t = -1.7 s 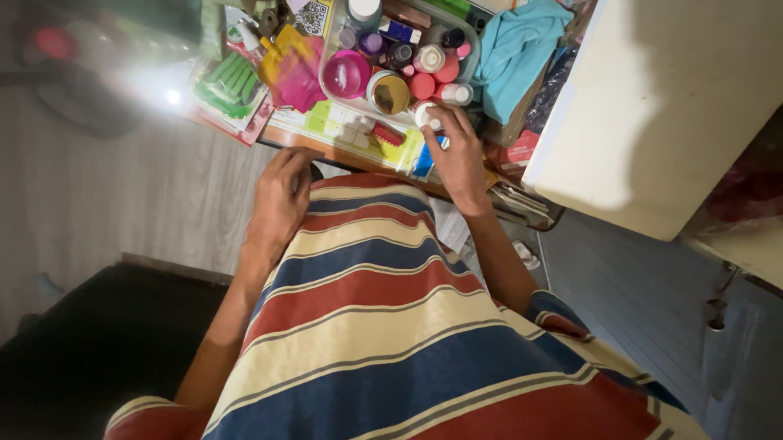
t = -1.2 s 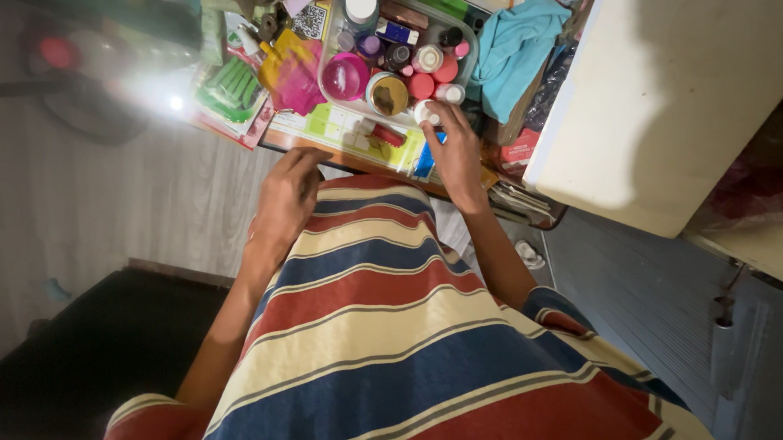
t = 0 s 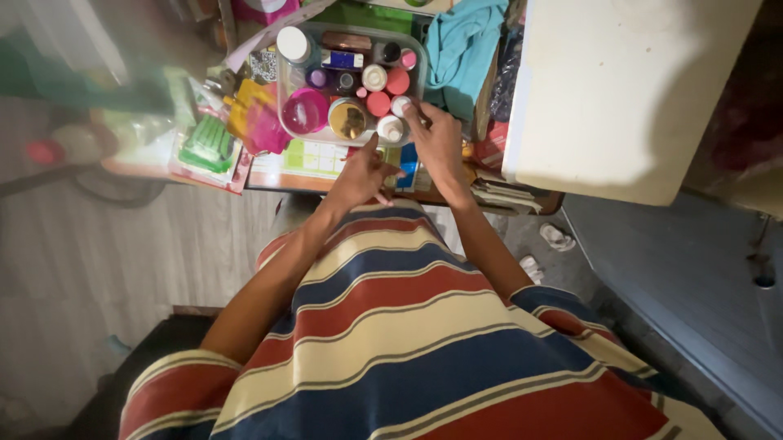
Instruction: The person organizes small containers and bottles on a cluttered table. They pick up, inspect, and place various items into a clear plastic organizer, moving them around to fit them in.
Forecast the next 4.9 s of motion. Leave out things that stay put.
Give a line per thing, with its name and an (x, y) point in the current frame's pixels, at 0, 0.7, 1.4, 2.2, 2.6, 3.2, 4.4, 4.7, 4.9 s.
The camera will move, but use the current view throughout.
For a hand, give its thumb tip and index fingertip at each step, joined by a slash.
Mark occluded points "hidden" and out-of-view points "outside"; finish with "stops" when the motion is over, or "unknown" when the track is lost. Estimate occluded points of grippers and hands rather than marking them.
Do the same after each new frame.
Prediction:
yellow and blue tube with white cap: (407, 166) (407, 166) (407, 166) (393, 157) (369, 180) (327, 178) (309, 104) (305, 90) (311, 88)
small bottle with white cap: (401, 106) (345, 118) stops
left hand: (392, 167)/(380, 130) (392, 172)/(377, 139) (336, 204)/(340, 187) (285, 212)/(291, 197) (320, 208)/(321, 179) (293, 193)/(299, 178) (269, 172)/(270, 146) stops
right hand: (405, 105)/(408, 102) (428, 110)/(418, 110) (397, 173)/(400, 169) (383, 170)/(392, 165) (358, 194)/(367, 174) (346, 175)/(349, 150) (330, 115)/(326, 98) (319, 101)/(313, 85) (321, 94)/(314, 79)

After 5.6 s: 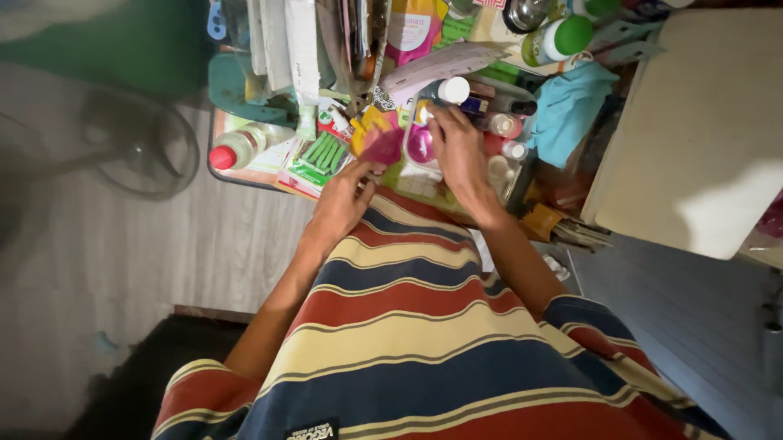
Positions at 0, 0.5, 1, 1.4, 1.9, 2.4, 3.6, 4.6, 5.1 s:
yellow and blue tube with white cap: (423, 114) (512, 152) (474, 156) (465, 156) (462, 156) (463, 155) hidden hidden hidden
slim metallic cosmetic tube: hidden hidden hidden hidden hidden hidden hidden (497, 174) (501, 208)
left hand: (374, 185)/(380, 167) (381, 185)/(390, 171) (385, 196)/(393, 182) (384, 205)/(390, 189) (385, 204)/(389, 188) (383, 204)/(390, 188) (455, 164)/(461, 157) (448, 182)/(484, 171) (452, 178)/(490, 165)
right hand: (433, 120)/(430, 105) (549, 170)/(550, 155) (492, 166)/(493, 155) (474, 161)/(476, 149) (469, 162)/(470, 151) (468, 160)/(470, 147) (482, 172)/(487, 162) (481, 185)/(502, 172) (500, 214)/(508, 209)

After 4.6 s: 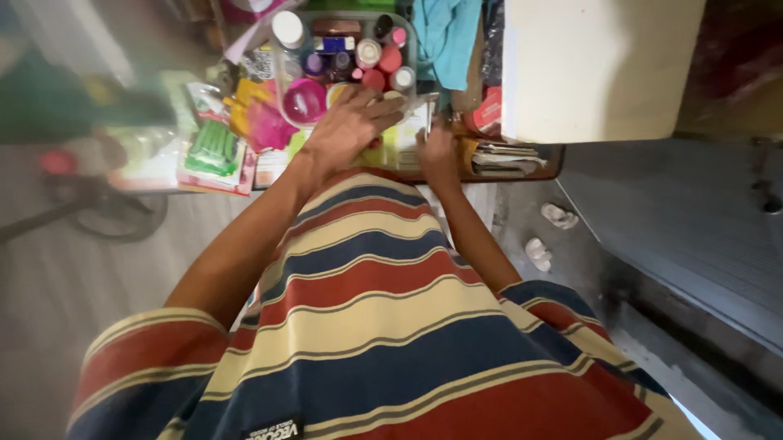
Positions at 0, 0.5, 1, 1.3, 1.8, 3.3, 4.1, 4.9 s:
white pump bottle: hidden hidden (407, 111) (406, 111) (404, 111) (393, 104) (380, 109) (372, 117)
slim metallic cosmetic tube: (431, 116) (426, 148) (401, 126) (393, 123) (391, 126) hidden hidden hidden
left hand: (368, 136)/(400, 114) (372, 131)/(406, 106) (373, 118)/(411, 97) (371, 119)/(410, 96) (376, 124)/(409, 98) (368, 161)/(359, 114) (385, 137)/(387, 147) (365, 159)/(363, 144)
right hand: (420, 132)/(438, 113) (431, 155)/(436, 147) (399, 133)/(409, 119) (400, 136)/(397, 126) (394, 142)/(387, 120) (383, 137)/(373, 112) (390, 118)/(391, 98) (410, 105)/(415, 77)

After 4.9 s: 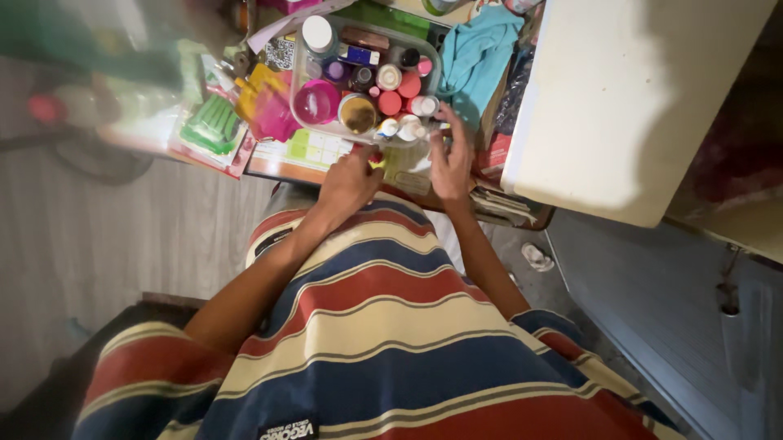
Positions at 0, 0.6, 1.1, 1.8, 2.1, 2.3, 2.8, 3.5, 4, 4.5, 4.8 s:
small bottle with white cap: (425, 106) (411, 115) (410, 113) (419, 107) stops
red lip tint tube with white cap: (367, 152) (367, 152) (367, 152) (367, 152) (367, 152) (367, 152) (367, 152) (352, 145) (357, 177) (469, 95) (465, 70)
left hand: (378, 171)/(378, 156) (367, 178)/(373, 157) (370, 169)/(374, 146) (410, 142)/(421, 112) (394, 155)/(405, 134) (344, 175)/(352, 158) (306, 194)/(313, 183) (309, 190)/(316, 179) (309, 181)/(315, 171) (396, 99)/(417, 77) (440, 75)/(443, 65)
right hand: (433, 130)/(443, 105) (416, 112)/(418, 104) (420, 107)/(418, 102) (440, 99)/(442, 82) (428, 77)/(431, 66) (429, 71)/(430, 63) (435, 71)/(431, 62) (362, 167)/(356, 145) (352, 187)/(353, 167) (464, 101)/(483, 84) (459, 82)/(471, 58)

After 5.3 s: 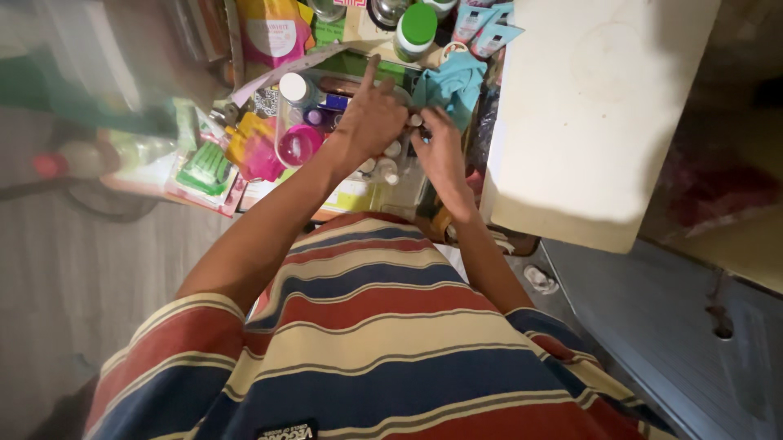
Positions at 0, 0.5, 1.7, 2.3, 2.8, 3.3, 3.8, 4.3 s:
red lip tint tube with white cap: (415, 121) hidden (387, 116) hidden hidden hidden hidden hidden
pink and yellow plastic molds: (253, 148) (253, 148) (253, 148) (253, 148) (223, 143) (237, 148) (256, 157) (269, 154)
clear spray bottle: hidden hidden hidden hidden hidden hidden (240, 196) (242, 147)
green and red seed packet: (206, 165) (206, 165) (206, 165) (206, 165) (170, 152) (157, 147) (159, 111) (159, 111)
left hand: (397, 121)/(388, 121) (399, 117)/(413, 84) (243, 209)/(244, 202) (243, 160)/(229, 143) (248, 144)/(249, 144) (272, 179)/(260, 167) (259, 190)/(248, 168) (243, 144)/(237, 135)
right hand: (415, 130)/(419, 114) (409, 129)/(410, 114) (417, 118)/(419, 102) (286, 191)/(280, 162) (266, 174)/(261, 138) (289, 189)/(276, 161) (301, 190)/(297, 173) (279, 188)/(276, 159)

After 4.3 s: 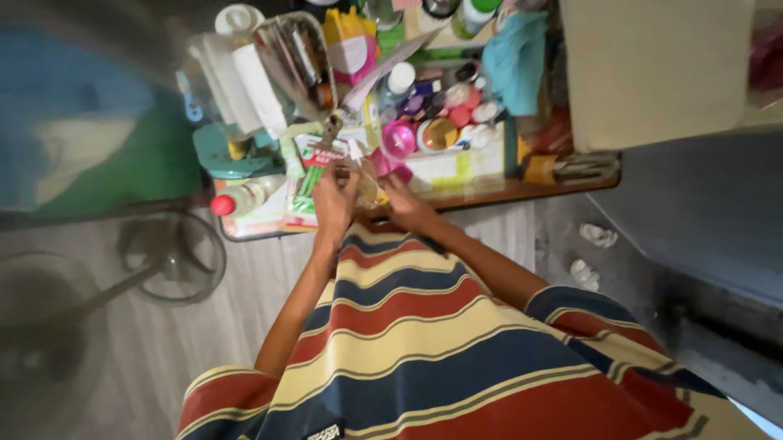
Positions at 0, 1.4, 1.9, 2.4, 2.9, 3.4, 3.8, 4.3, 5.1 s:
pink and yellow plastic molds: (387, 175) (405, 144) stops
clear spray bottle: (363, 175) (351, 113) stops
flat lavender pouch: (385, 70) (322, 59) (349, 173) (356, 193) (327, 204) (324, 205) (343, 198) (389, 22) outside
pale green tube: (291, 156) (291, 156) (291, 156) (291, 156) (291, 156) (324, 121) (381, 156) (449, 173) (488, 130)
green and red seed packet: (314, 177) (314, 177) (314, 177) (314, 177) (314, 177) (314, 177) (314, 177) (314, 177) (336, 152)
left hand: (356, 171)/(347, 164) (269, 88)/(269, 77) (311, 195)/(305, 195) (330, 206)/(328, 205) (302, 231)/(300, 230) (292, 234)/(291, 228) (299, 211)/(297, 204) (323, 52)/(321, 51) (369, 51)/(370, 45)
right hand: (385, 203)/(377, 177) (400, 66)/(421, 6) (381, 158)/(374, 152) (375, 168)/(370, 163) (330, 130)/(329, 129) (333, 133)/(341, 129) (400, 171)/(401, 170) (453, 197)/(445, 174) (482, 162)/(474, 137)

